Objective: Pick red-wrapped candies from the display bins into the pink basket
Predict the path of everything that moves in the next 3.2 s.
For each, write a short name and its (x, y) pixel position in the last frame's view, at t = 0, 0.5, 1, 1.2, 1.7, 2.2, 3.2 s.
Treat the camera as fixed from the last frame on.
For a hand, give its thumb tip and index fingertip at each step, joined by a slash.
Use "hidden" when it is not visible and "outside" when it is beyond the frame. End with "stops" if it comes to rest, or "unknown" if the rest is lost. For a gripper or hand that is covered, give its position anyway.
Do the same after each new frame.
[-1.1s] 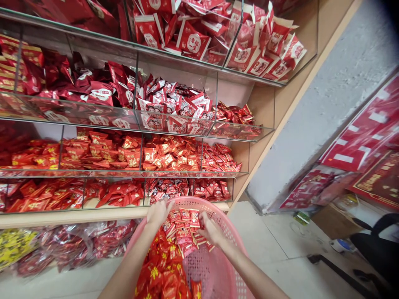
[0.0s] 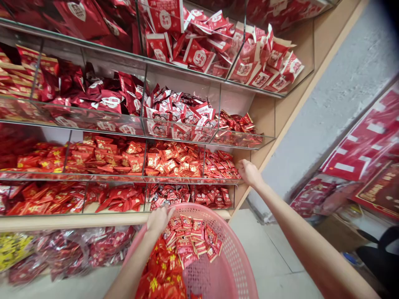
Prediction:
pink plastic basket: (190, 257) (188, 246) (188, 245) (187, 245) (188, 245) (187, 248) (188, 253)
right hand: (241, 169)/(237, 164) (232, 164)/(226, 161) (228, 168)/(218, 162) (228, 168)/(218, 162) (217, 171)/(212, 158) (213, 169)/(211, 158) (194, 223)/(196, 220)

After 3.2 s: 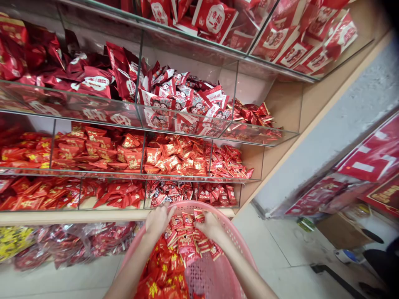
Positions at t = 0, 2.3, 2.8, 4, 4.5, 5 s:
left hand: (176, 207)/(168, 206) (183, 214)/(168, 206) (181, 210)/(168, 206) (177, 209)/(168, 206) stops
right hand: (197, 223)/(199, 219) outside/(201, 269) outside/(206, 286) (215, 232)/(219, 239) (208, 233)/(214, 241) (242, 191)/(241, 196)

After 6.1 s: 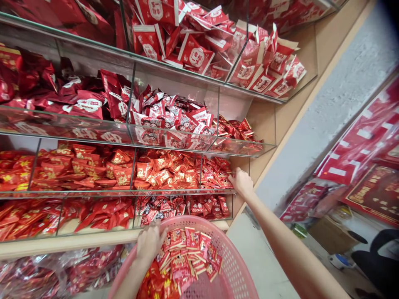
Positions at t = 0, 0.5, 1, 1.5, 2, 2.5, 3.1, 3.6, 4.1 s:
pink plastic basket: (185, 263) (185, 256) (186, 258) (186, 259) (185, 261) (186, 262) (186, 261) (186, 258) (184, 252)

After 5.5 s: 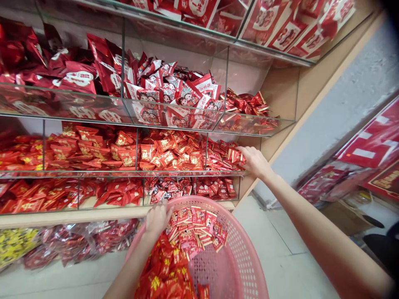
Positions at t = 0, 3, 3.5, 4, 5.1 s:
pink plastic basket: (196, 253) (189, 265) stops
small bunch of red-wrapped candies: (235, 155) (189, 210) hidden hidden hidden
left hand: (171, 207)/(166, 202) (161, 212)/(155, 203) (161, 212)/(155, 203) (153, 211)/(152, 205) (156, 212)/(152, 205)
right hand: (240, 161)/(236, 149) (186, 210)/(193, 206) (192, 214)/(199, 203) (170, 216)/(178, 202) (188, 202)/(192, 196)

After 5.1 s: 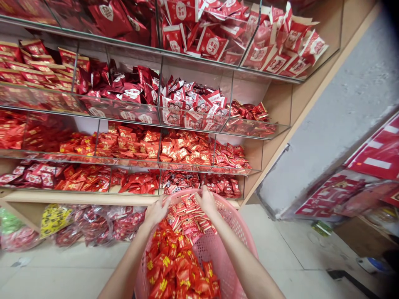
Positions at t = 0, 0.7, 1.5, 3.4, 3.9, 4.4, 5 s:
pink plastic basket: (196, 248) (197, 249) (197, 245) (213, 231) stops
left hand: (169, 199)/(165, 195) (170, 200)/(166, 195) (157, 220)/(159, 213) (200, 192)/(192, 196) stops
right hand: (197, 193)/(200, 189) (180, 209)/(178, 203) (239, 228)/(234, 223) (232, 162)/(232, 157) (230, 155)/(230, 160) (219, 160)/(217, 153) (218, 159)/(219, 154)

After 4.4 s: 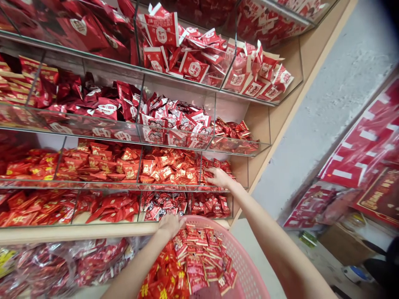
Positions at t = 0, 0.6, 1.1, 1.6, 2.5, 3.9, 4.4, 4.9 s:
pink plastic basket: (203, 263) (203, 265) (203, 265) (203, 266) (203, 268) (202, 283) (199, 285) (197, 286)
handful of red-wrapped candies: hidden hidden hidden hidden (223, 176) (225, 171) (227, 173) (203, 253)
right hand: (207, 179)/(204, 170) (205, 177)/(207, 172) (206, 174)/(208, 171) (213, 165)/(214, 163) (220, 184)/(224, 173) (223, 178)/(230, 170) (228, 178)/(232, 172) (207, 263)/(196, 240)

